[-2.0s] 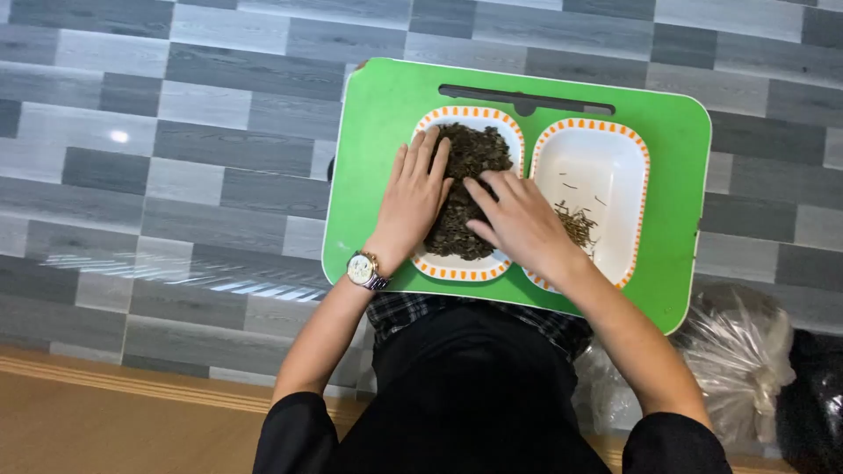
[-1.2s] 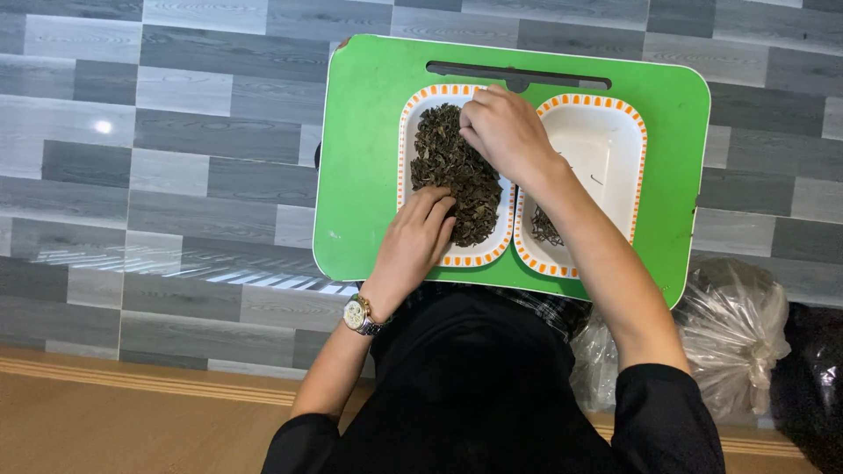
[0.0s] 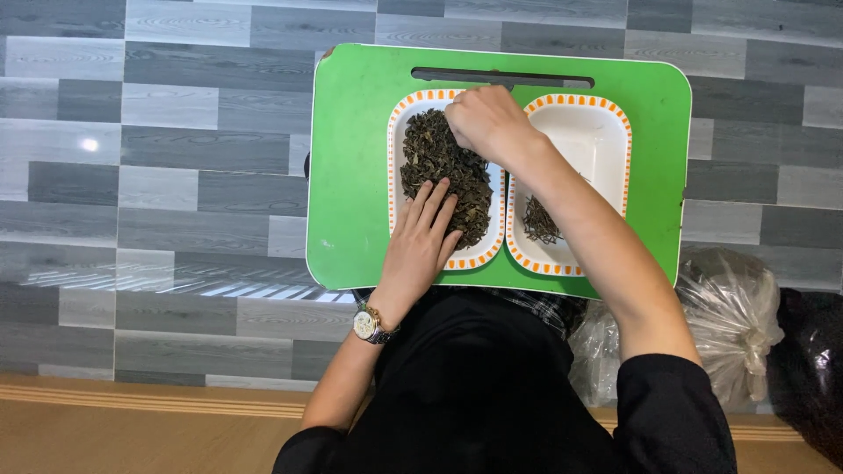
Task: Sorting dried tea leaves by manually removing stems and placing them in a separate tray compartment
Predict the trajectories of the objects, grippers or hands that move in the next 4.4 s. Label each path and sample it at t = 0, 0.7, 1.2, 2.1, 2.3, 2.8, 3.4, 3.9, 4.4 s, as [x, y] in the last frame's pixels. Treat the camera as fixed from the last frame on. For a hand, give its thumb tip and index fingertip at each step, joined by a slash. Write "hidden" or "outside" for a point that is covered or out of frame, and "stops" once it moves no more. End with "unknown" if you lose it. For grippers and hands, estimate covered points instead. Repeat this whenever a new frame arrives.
thin tea stem: hidden [461, 168] [472, 185] [466, 187] [471, 187] [474, 200] hidden hidden hidden
left hand: [462, 232]/[455, 198] [460, 186]/[452, 171] [466, 184]/[468, 183] [457, 184]/[458, 185] [455, 185]/[453, 183] [468, 197]/[470, 198] [413, 117]/[409, 121] [420, 133]/[418, 124] [441, 132]/[447, 129]
right hand: [488, 129]/[473, 140] [471, 164]/[468, 166] [482, 184]/[479, 184] [475, 183]/[476, 187] [480, 185]/[481, 188] [479, 196]/[480, 201] [582, 221]/[585, 221] [569, 231]/[570, 229] [563, 233]/[565, 231]

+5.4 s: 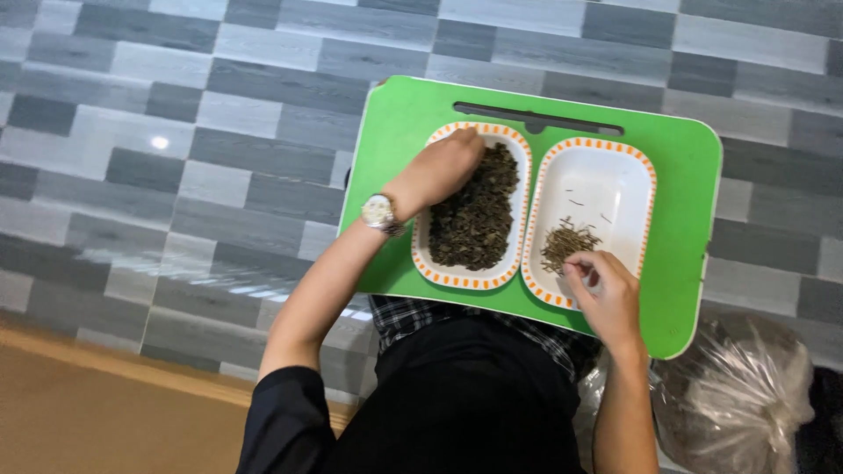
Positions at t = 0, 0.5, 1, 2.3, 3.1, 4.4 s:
left hand: [473, 158]/[475, 156] [480, 161]/[475, 162] [480, 197]/[482, 192] [473, 238]/[466, 229] [469, 236]/[472, 227] [457, 235]/[460, 233]
right hand: [567, 269]/[569, 265] [569, 266]/[572, 264] [577, 268]/[579, 267] [518, 211]/[520, 210] [496, 228]/[503, 220] [484, 207]/[486, 189]

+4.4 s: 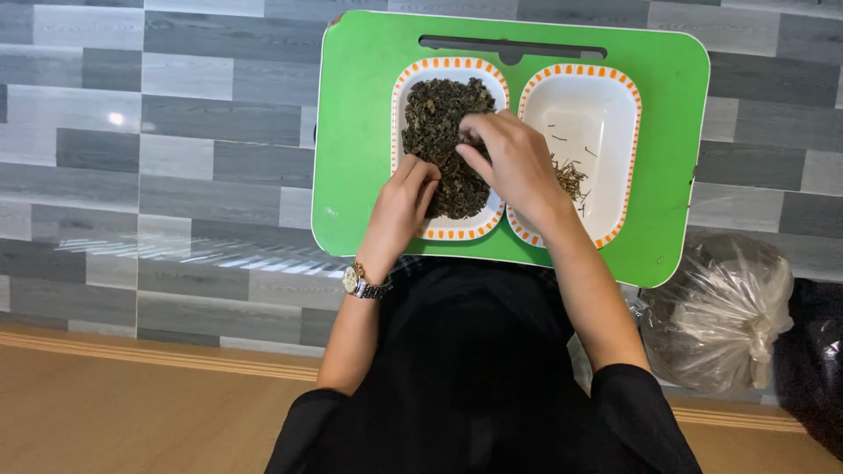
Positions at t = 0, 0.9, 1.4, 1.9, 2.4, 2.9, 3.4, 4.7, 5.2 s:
left hand: [436, 183]/[439, 180] [443, 167]/[439, 157] [439, 159]/[438, 152] [447, 114]/[441, 111] [416, 122]/[412, 118] [402, 188]/[399, 185] [418, 198]/[410, 189] [428, 193]/[416, 193] [441, 181]/[436, 172]
right hand: [462, 149]/[462, 129] [459, 155]/[461, 147] [460, 147]/[464, 147] [465, 127]/[472, 125] [473, 140]/[477, 138] [468, 156]/[465, 155] [474, 168]/[470, 165] [459, 198]/[470, 188] [464, 164]/[470, 162]

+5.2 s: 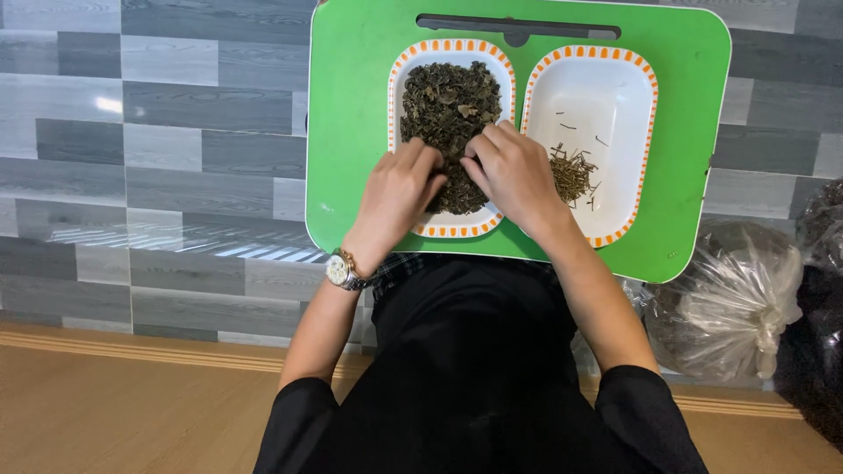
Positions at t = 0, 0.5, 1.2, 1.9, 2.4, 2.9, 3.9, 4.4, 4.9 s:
thin tea stem: hidden hidden hidden hidden hidden hidden [462, 196] [472, 196] [542, 198]
left hand: [442, 177]/[437, 167] [455, 177]/[447, 169] [438, 194]/[429, 192] [454, 200]/[448, 196] [446, 197]/[441, 193] [446, 199]/[441, 193] [467, 204]/[456, 199] [472, 196]/[466, 202] [486, 192]/[478, 194]
right hand: [467, 158]/[473, 156] [477, 193]/[478, 194] [476, 186]/[469, 191] [472, 181]/[471, 181] [477, 184]/[473, 183] [465, 191]/[469, 195] [469, 194]/[464, 190] [478, 199]/[474, 196] [544, 196]/[547, 198]

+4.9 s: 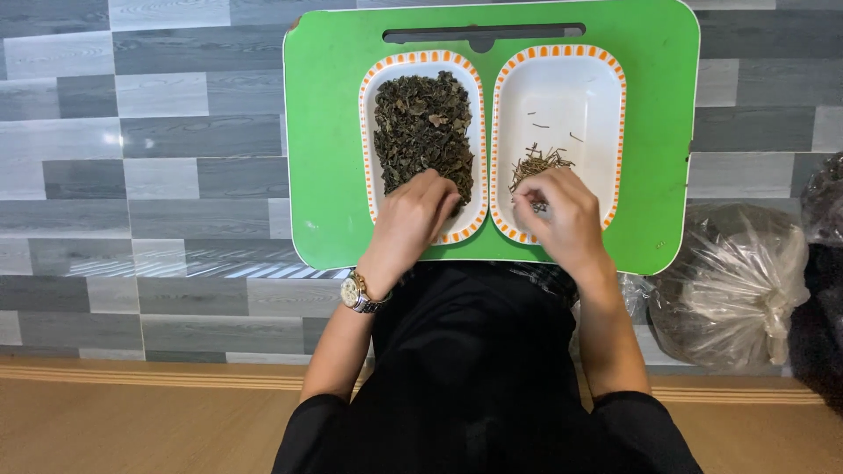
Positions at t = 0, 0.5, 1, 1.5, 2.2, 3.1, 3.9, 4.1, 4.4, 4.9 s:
thin tea stem: [516, 196] [539, 196] hidden hidden hidden hidden hidden hidden hidden hidden
thin tea stem: hidden hidden hidden [452, 205] [475, 198] [532, 190] hidden hidden hidden hidden
left hand: [458, 194]/[451, 197] [428, 203]/[434, 199] [425, 210]/[433, 204] [433, 202]/[445, 189] [474, 198]/[465, 199] [475, 243]/[455, 215] [478, 239]/[457, 210] [476, 241]/[458, 211] [469, 242]/[453, 219] [458, 243]/[447, 225]
right hand: [518, 194]/[521, 195] [544, 195]/[546, 199] [517, 209]/[516, 212] [457, 207]/[459, 199] [480, 196]/[484, 198] [534, 190]/[540, 192] [530, 190]/[538, 193] [531, 190]/[538, 193] [531, 193]/[536, 194] [453, 233]/[457, 224]

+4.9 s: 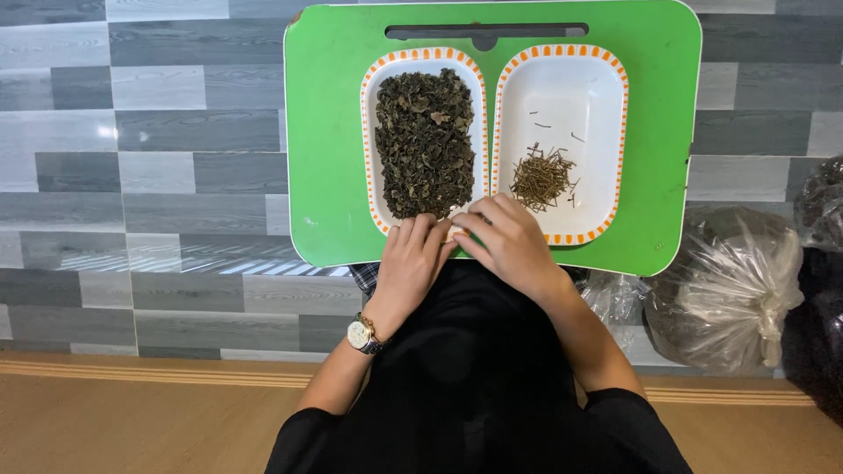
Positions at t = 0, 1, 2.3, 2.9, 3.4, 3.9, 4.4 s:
left hand: [458, 242]/[447, 223] [446, 234]/[442, 230] [438, 209]/[423, 193] [431, 211]/[431, 188] [426, 195]/[425, 184] [415, 133]/[408, 106] [426, 198]/[417, 192]
right hand: [453, 231]/[457, 222] [445, 237]/[449, 225] [535, 205]/[536, 212] [545, 206]/[550, 213] [513, 194]/[518, 194] [503, 201]/[510, 201] [507, 204]/[513, 205]

